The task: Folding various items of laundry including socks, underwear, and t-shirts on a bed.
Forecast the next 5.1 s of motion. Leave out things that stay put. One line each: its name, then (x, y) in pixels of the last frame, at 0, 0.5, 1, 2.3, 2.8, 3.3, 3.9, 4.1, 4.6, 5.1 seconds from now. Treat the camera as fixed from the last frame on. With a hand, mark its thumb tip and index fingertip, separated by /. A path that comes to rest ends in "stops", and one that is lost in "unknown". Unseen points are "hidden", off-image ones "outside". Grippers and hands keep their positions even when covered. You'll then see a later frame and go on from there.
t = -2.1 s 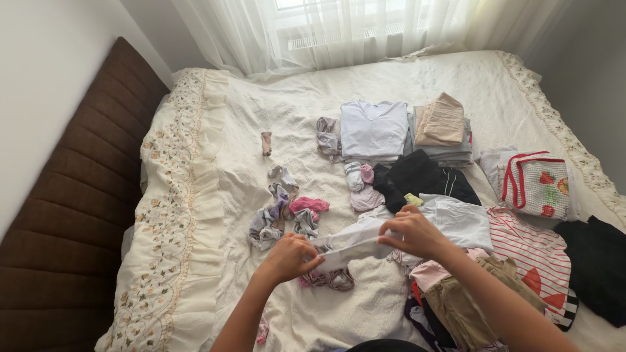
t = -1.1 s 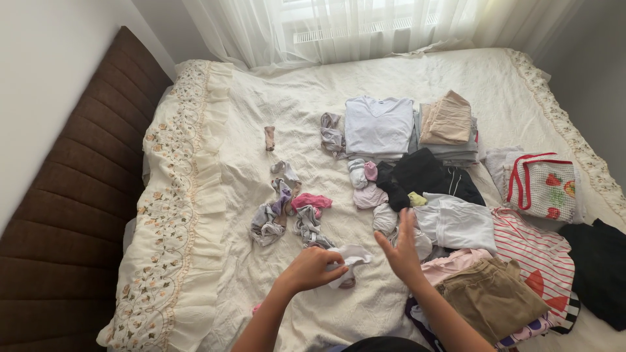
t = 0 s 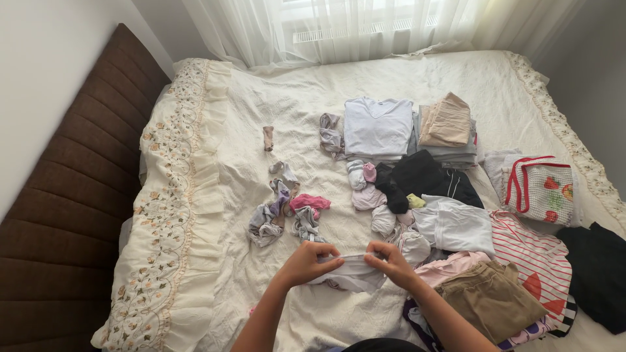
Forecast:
white underwear: (350, 273) (347, 261) (340, 250) (350, 270) (346, 277) (326, 261) (376, 246) (390, 195) (389, 177) (389, 177)
left hand: (341, 262)/(337, 260) (331, 263)/(321, 255) (330, 247)/(327, 246) (344, 254)/(339, 248) (335, 259)/(345, 259) (309, 258)/(314, 250) (337, 264)/(335, 258) (333, 265)/(331, 259) (296, 282)/(287, 277) (312, 278)/(313, 273)
right hand: (365, 260)/(371, 263) (373, 261)/(378, 248) (358, 246)/(368, 243) (363, 252)/(352, 254) (364, 259)/(352, 260) (370, 264)/(357, 261) (381, 245)/(377, 241) (396, 195)/(393, 193) (394, 239)/(391, 241) (379, 259)/(375, 261)

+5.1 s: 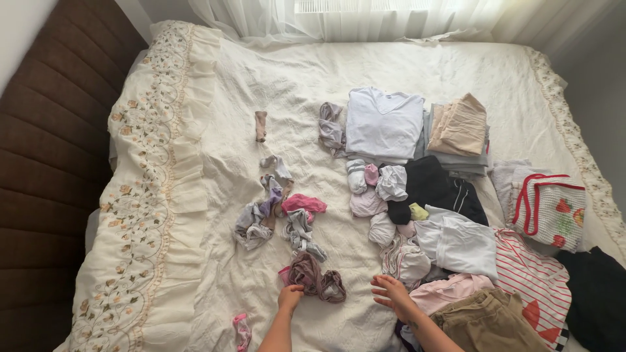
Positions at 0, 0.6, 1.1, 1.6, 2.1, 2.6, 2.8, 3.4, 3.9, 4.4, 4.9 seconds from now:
mauve-brown underwear: (313, 277) (313, 270) (355, 283) (366, 283) (363, 306) (372, 285) (365, 284) (351, 288) (370, 287) (367, 302) (366, 290)
pink sock: (285, 275) (290, 257) (338, 272) (332, 280) (355, 326) (310, 291) (294, 283) (293, 264) (293, 293) stops
left hand: (304, 291)/(305, 285) (298, 270)/(293, 264) (342, 295)/(337, 277) (331, 286)/(322, 277) (364, 309)/(362, 286) (322, 292)/(321, 284) (301, 283)/(302, 276) (252, 289)/(271, 273) (374, 319)/(373, 302) (355, 285)/(363, 266) (342, 276)/(353, 274)
right hand: (378, 278)/(373, 278) (375, 281)/(370, 279) (358, 299)/(356, 283) (379, 286)/(372, 283) (370, 303)/(368, 293) (427, 259)/(419, 258) (428, 263)/(417, 258) (379, 278)/(370, 267) (383, 281)/(372, 269) (386, 288)/(372, 277) (396, 286)/(394, 287)

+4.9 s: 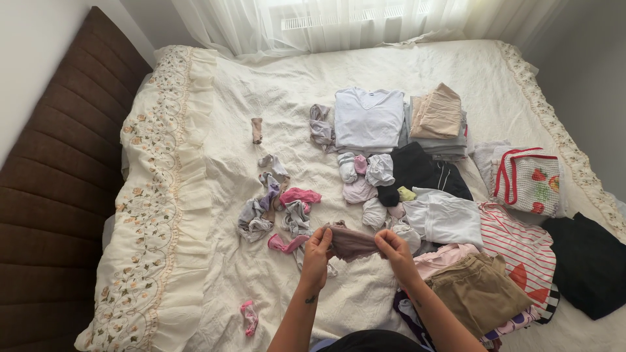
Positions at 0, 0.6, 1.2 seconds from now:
mauve-brown underwear: (350, 243) (331, 246) (351, 275)
left hand: (327, 230)/(338, 229) (292, 222)/(299, 219) (356, 261)/(353, 259)
right hand: (378, 240)/(376, 243) (397, 264)/(402, 263) (363, 255)/(367, 259)

